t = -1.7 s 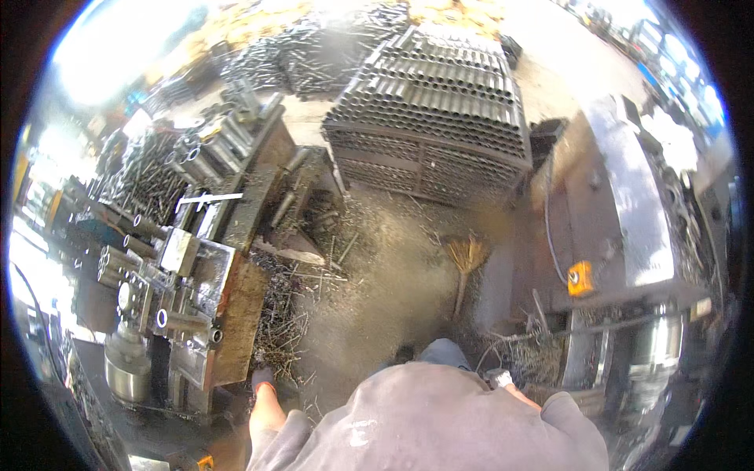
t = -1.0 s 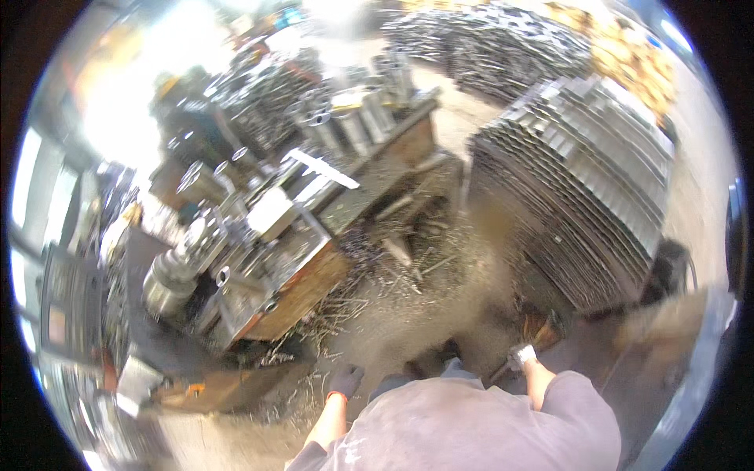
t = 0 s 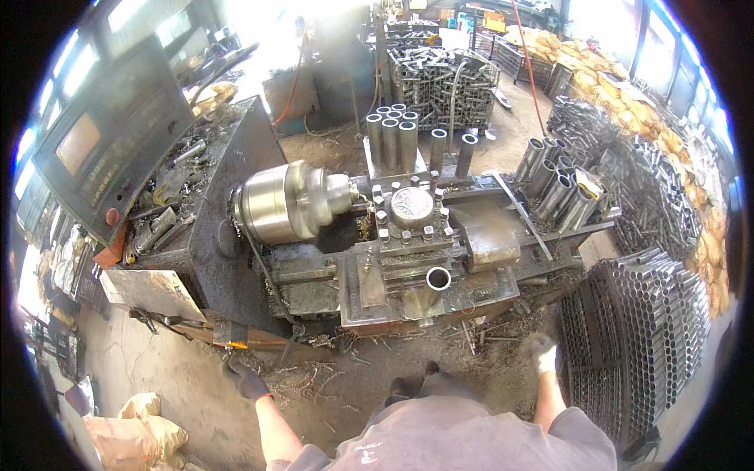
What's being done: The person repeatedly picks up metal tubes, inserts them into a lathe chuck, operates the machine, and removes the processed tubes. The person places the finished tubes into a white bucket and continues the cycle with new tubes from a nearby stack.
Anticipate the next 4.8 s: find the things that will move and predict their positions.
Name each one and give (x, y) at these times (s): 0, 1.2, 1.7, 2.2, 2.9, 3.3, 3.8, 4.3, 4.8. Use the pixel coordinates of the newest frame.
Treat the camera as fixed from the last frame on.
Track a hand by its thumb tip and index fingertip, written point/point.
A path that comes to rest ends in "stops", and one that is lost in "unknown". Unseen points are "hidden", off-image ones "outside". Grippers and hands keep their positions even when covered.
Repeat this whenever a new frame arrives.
steel tube: (357, 192) (357, 192) (357, 192) (359, 195) (417, 177) (422, 166) (422, 166) hidden hidden
steel tube: (435, 286) (435, 286) (435, 286) (435, 286) (435, 286) (434, 290) (376, 158) (378, 201) (376, 202)
left hand: (232, 363)/(232, 365) (340, 278)/(334, 273) (333, 340)/(327, 334) (362, 228)/(351, 204) (365, 263)/(350, 234) (449, 303)/(437, 278) (354, 223)/(336, 210) (248, 364)/(260, 367) (218, 374)/(235, 375)
right hand: (532, 342)/(528, 340) (372, 196)/(353, 176) (356, 155)/(358, 146) (374, 213)/(370, 214) (436, 189)/(437, 180) (455, 173)/(449, 162) (410, 173)/(413, 160) (405, 208)/(409, 202) (402, 208)/(403, 197)

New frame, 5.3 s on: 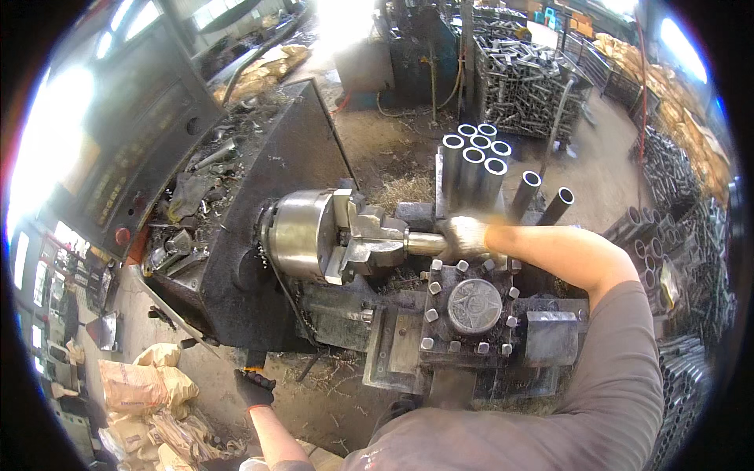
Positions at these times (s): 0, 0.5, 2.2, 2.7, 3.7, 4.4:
steel tube: hidden (452, 243) outside outside hidden hidden
left hand: (232, 370)/(248, 377) (239, 368)/(251, 373) outside outside outside outside
right hand: (441, 259)/(437, 238) (482, 250)/(482, 242) outside outside unknown

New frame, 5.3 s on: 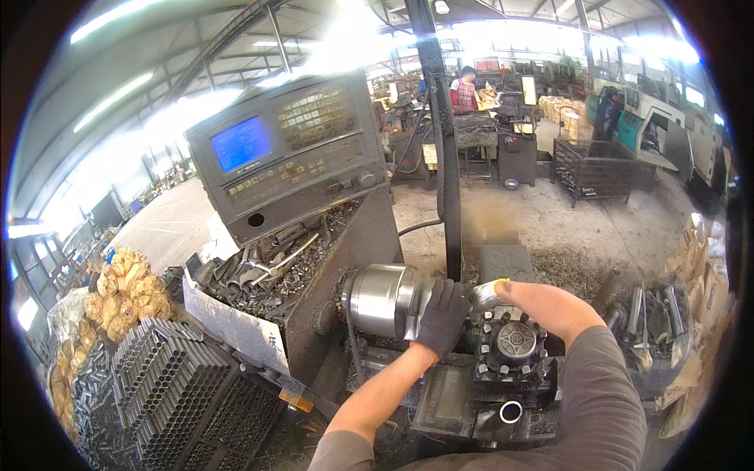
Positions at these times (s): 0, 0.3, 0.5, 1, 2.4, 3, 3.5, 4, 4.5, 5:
steel tube: (502, 416) (502, 416) (502, 416) (502, 416) (448, 300) (439, 302) (439, 302) hidden hidden hidden
steel tube: (474, 299) (534, 268) (604, 331) (608, 323) (608, 323) (608, 323) (608, 323) hidden hidden hidden
left hand: (462, 317)/(466, 292) (467, 309)/(471, 295) (465, 312)/(461, 291) (459, 317)/(460, 291) (288, 412)/(293, 409) (338, 254)/(320, 226) (385, 351)/(375, 327) outside outside outside
right hand: (483, 308)/(484, 306) (539, 298)/(542, 285) (590, 361)/(600, 344) (569, 439)/(579, 416) (460, 309)/(454, 288) (609, 418)/(618, 412) outside (422, 456)/(423, 450) (212, 456)/(206, 436) (175, 438)/(175, 431)

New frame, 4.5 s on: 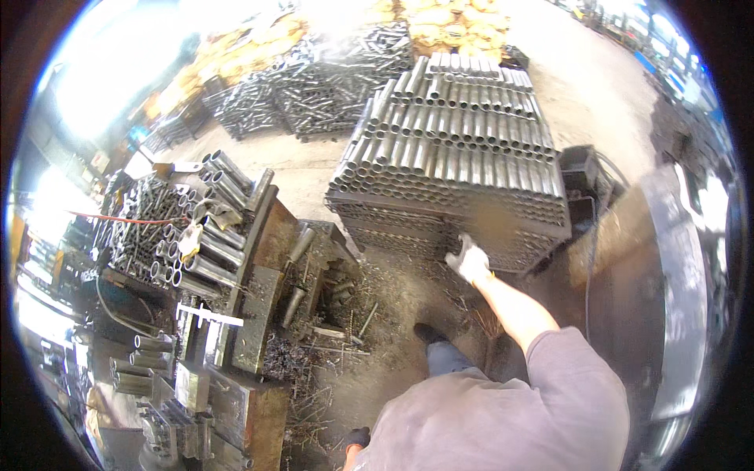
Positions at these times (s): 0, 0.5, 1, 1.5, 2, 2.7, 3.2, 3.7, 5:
steel tube: hidden (426, 157) (387, 256) outside outside (199, 470) (199, 470) (199, 470) outside
steel tube: hidden (440, 162) (399, 256) (288, 438) (223, 441) (202, 457) stops
left hand: (373, 434)/(367, 429) (374, 379)/(372, 382) (373, 385)/(382, 384) (290, 466)/(289, 460) (212, 461)/(208, 462) outside outside outside (193, 469)/(191, 465)
right hand: (449, 258)/(468, 235) (419, 181)/(425, 175) (415, 274)/(409, 271) (311, 450)/(288, 435) (231, 457)/(220, 447) (188, 430)/(188, 427) (173, 419)/(166, 413) (139, 412)/(133, 399) (140, 414)/(135, 407)

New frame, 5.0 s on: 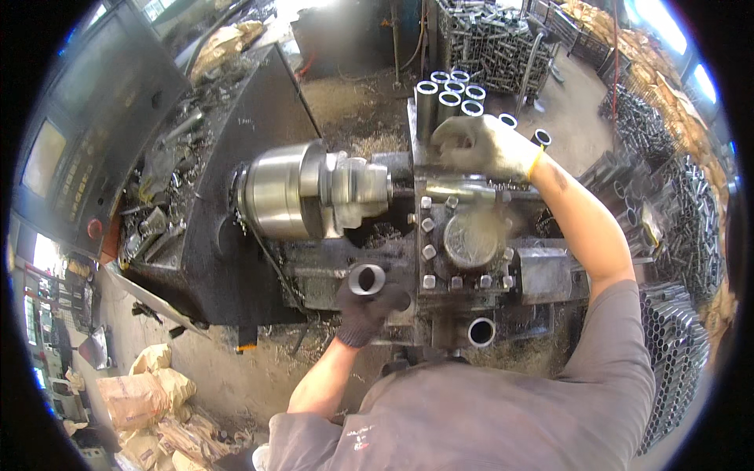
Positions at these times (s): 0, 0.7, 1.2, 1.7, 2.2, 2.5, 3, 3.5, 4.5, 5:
steel tube: (457, 188) (445, 167) (439, 157) (534, 127) (625, 242) (582, 354) (413, 415) outside outside outside
steel tube: (366, 283) (418, 190) (392, 189) (392, 189) (392, 189) (392, 189) hidden hidden hidden hidden
left hand: (395, 287)/(381, 267) (237, 352)/(254, 350) (233, 349)/(245, 351) (317, 315)/(317, 303) (141, 171)/(116, 172) (322, 347)/(316, 341) (383, 460)/(380, 457) outside outside (473, 460)/(476, 454)
right hand: (450, 164)/(441, 140) (441, 204)/(447, 192) (438, 185)/(432, 179) (521, 164)/(527, 140) (608, 263)/(605, 248) (554, 387)/(541, 382) (418, 443)/(401, 425) outside unknown

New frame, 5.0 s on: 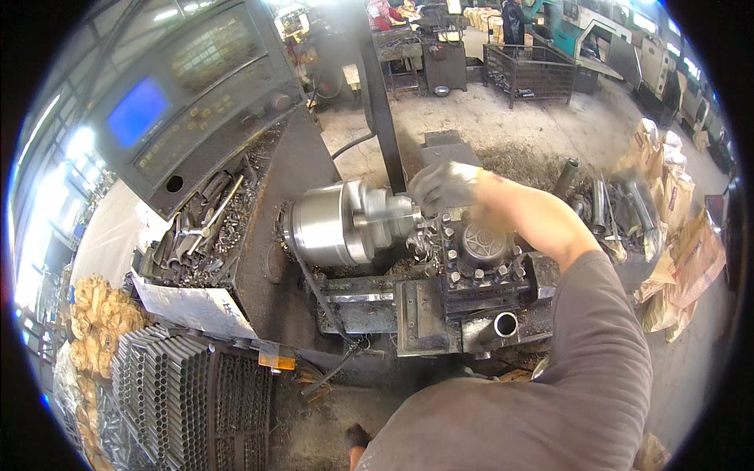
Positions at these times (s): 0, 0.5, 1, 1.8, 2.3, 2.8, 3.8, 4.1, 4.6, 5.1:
steel tube: (412, 212) (412, 212) (412, 212) (431, 203) (544, 172) (577, 214) hidden hidden hidden hidden
steel tube: (496, 329) (496, 329) (496, 329) (496, 329) (496, 329) (496, 329) (429, 218) (436, 214) (397, 215) (397, 216)
left hand: (361, 420)/(360, 422) (356, 400)/(349, 397) (372, 357)/(368, 351) (422, 216)/(419, 194) (426, 219)/(417, 195) (435, 221)/(430, 194) (266, 369)/(278, 373) (269, 369)/(279, 375) (274, 373)/(283, 370) (274, 323)/(248, 316)
right hand: (422, 206)/(417, 203) (416, 212)/(415, 218) (483, 128)/(487, 134) (433, 213)/(428, 213) (544, 200)/(548, 179) (530, 344)/(535, 303) (468, 226)/(463, 219) (473, 220)/(463, 216) (428, 221)/(419, 216) (501, 200)/(496, 195)

